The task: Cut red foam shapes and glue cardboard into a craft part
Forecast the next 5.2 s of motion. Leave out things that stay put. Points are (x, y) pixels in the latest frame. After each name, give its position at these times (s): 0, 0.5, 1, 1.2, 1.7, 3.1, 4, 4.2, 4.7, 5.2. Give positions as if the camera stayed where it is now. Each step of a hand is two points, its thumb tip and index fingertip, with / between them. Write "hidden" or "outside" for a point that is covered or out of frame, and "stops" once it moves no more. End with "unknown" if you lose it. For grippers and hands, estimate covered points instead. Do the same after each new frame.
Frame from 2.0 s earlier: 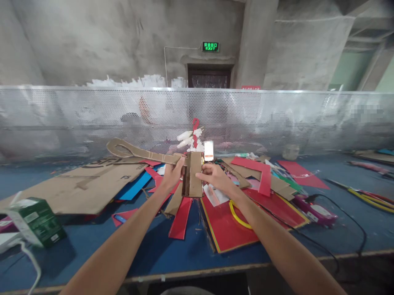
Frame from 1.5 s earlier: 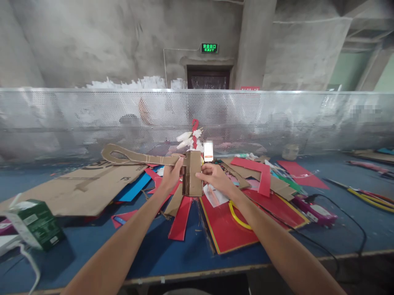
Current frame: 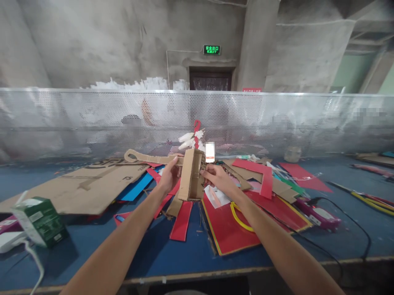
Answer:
cardboard box with long looped handle: (192, 174) (201, 170) (196, 174) (193, 170) (190, 166) (194, 175) stops
blue hot glue gun: hidden hidden hidden hidden (225, 179) (221, 157) (219, 158) (218, 159) (221, 158) (223, 156)
left hand: (178, 156)/(183, 159) (184, 161)/(181, 167) (183, 168)/(185, 160) (179, 165)/(182, 157) (176, 162)/(177, 153) (179, 167)/(183, 157) (176, 168)/(184, 159) stops
right hand: (199, 171)/(207, 178) (207, 167)/(213, 173) (202, 172)/(208, 177) (209, 165)/(212, 171) (222, 180)/(232, 183) (217, 162)/(217, 167) (216, 162)/(216, 164) (214, 163)/(214, 165) (217, 161)/(218, 163) (219, 160)/(218, 159)

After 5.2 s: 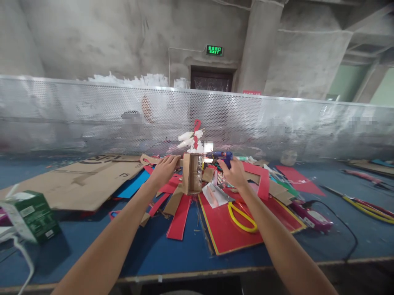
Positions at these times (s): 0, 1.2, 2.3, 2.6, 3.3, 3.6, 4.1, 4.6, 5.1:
cardboard box with long looped handle: (192, 173) (193, 173) (192, 171) (193, 172) (192, 172) (193, 172) (184, 163) stops
blue hot glue gun: (223, 157) (222, 157) (221, 158) (220, 158) (219, 159) (222, 158) (214, 169) (209, 173) (208, 173)
left hand: (174, 166)/(181, 158) (174, 168)/(182, 159) (175, 165)/(180, 159) (174, 167)/(181, 160) (176, 165)/(180, 159) (174, 167)/(180, 159) (167, 161)/(170, 157) stops
right hand: (219, 160)/(218, 159) (218, 159)/(217, 159) (218, 161)/(216, 160) (216, 161)/(216, 163) (214, 163)/(215, 168) (216, 161)/(217, 167) (210, 171)/(213, 173) (202, 178)/(211, 179) (201, 177)/(211, 178)

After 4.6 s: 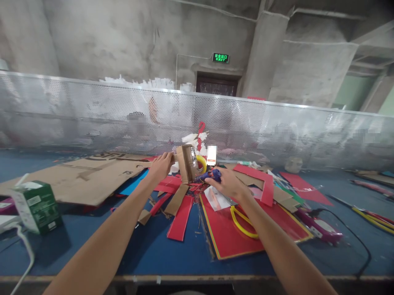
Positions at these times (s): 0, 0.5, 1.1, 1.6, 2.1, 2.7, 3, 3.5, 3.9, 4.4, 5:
right hand: (206, 178)/(215, 180) (205, 178)/(215, 180) (207, 177)/(214, 179) (211, 175)/(220, 177) (213, 174)/(220, 176) (213, 173)/(220, 175) (210, 174)/(218, 177) (209, 175)/(217, 178) (206, 177)/(214, 178) (210, 174)/(218, 176) (211, 173)/(218, 176)

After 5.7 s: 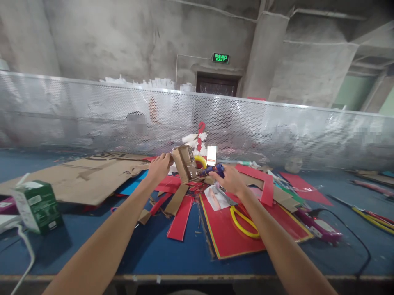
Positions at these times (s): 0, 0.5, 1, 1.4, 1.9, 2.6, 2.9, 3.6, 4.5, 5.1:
cardboard box with long looped handle: (185, 165) (185, 166) (185, 165) (185, 163) (188, 164) (203, 170) stops
blue hot glue gun: (215, 170) (220, 169) (224, 172) (226, 174) (224, 175) hidden hidden hidden hidden hidden
left hand: (171, 163)/(171, 158) (171, 164)/(171, 162) (172, 165)/(170, 160) (173, 162)/(171, 158) (176, 162)/(174, 158) (189, 164)/(191, 159) stops
right hand: (212, 171)/(218, 175) (221, 180)/(218, 167) unknown

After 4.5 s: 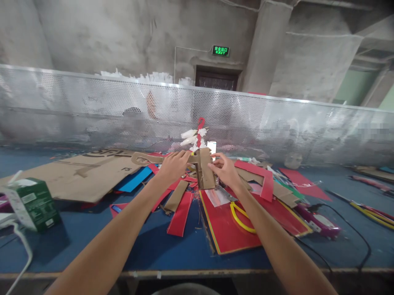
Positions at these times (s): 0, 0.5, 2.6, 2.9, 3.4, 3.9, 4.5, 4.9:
right hand: (210, 165)/(210, 158) (210, 165)/(210, 158) (215, 162)/(217, 160) (215, 161)/(217, 160) (214, 161)/(217, 160) (215, 160)/(222, 164) (210, 162)/(219, 167) (209, 163)/(218, 168)

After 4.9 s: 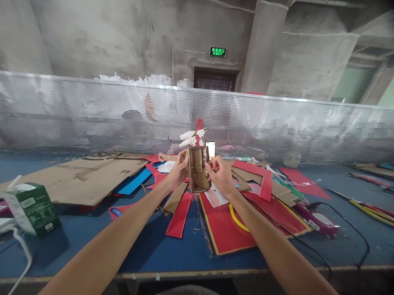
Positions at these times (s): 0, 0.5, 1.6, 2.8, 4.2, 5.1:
cardboard box with long looped handle: (199, 169) (187, 158) (182, 156) (186, 158) (191, 167) (191, 168)
brown cardboard strip: (175, 197) (175, 197) (176, 203) (206, 166) (200, 169) (200, 169)
left hand: (189, 158)/(190, 153) (176, 149)/(176, 146) (172, 147)/(169, 145) (178, 148)/(174, 143) (192, 156)/(190, 149) (193, 156)/(190, 154)
right hand: (207, 164)/(215, 169) (204, 170)/(207, 172) (182, 205)/(171, 203) (205, 162)/(205, 155) (202, 164)/(205, 163) (201, 167)/(207, 161)

